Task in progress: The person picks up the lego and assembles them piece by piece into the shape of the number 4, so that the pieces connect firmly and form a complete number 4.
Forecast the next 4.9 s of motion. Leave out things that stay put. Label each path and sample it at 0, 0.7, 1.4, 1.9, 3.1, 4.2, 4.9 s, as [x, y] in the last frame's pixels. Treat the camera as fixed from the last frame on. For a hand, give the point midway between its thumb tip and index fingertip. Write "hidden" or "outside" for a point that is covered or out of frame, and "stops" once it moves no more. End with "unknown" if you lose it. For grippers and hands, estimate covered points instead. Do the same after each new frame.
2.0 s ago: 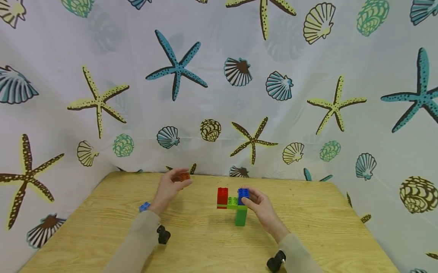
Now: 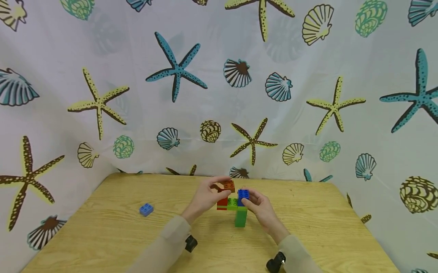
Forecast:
orange-brown lego brick: [229, 186] [241, 187] [245, 192] stops
left hand: [219, 179] [230, 182] [233, 186] [233, 186] [211, 173] [189, 187] [163, 197]

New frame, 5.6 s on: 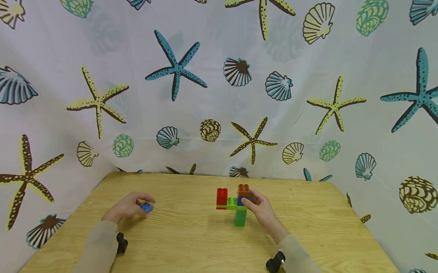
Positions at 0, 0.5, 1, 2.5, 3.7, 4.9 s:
light blue lego brick: [146, 208] [147, 207] [148, 207] [178, 189] [198, 184] [216, 187]
left hand: [147, 201] [147, 202] [148, 201] [175, 181] [193, 178] [209, 180]

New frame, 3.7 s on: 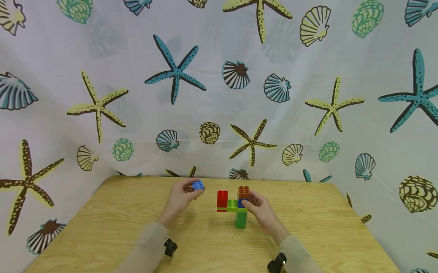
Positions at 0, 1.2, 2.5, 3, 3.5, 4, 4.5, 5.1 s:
light blue lego brick: [198, 187] [217, 189] [223, 191] [223, 191] [223, 191] [223, 191] [222, 191] [219, 187]
left hand: [193, 180] [209, 182] [213, 183] [213, 182] [213, 181] [214, 184] [211, 188] [207, 185]

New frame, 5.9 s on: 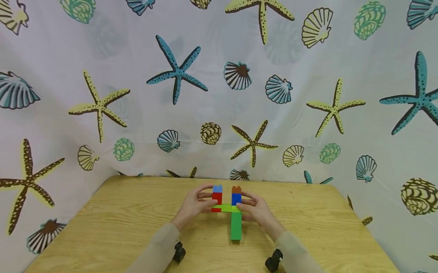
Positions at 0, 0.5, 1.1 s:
left hand: [205, 187] [205, 193] [203, 196]

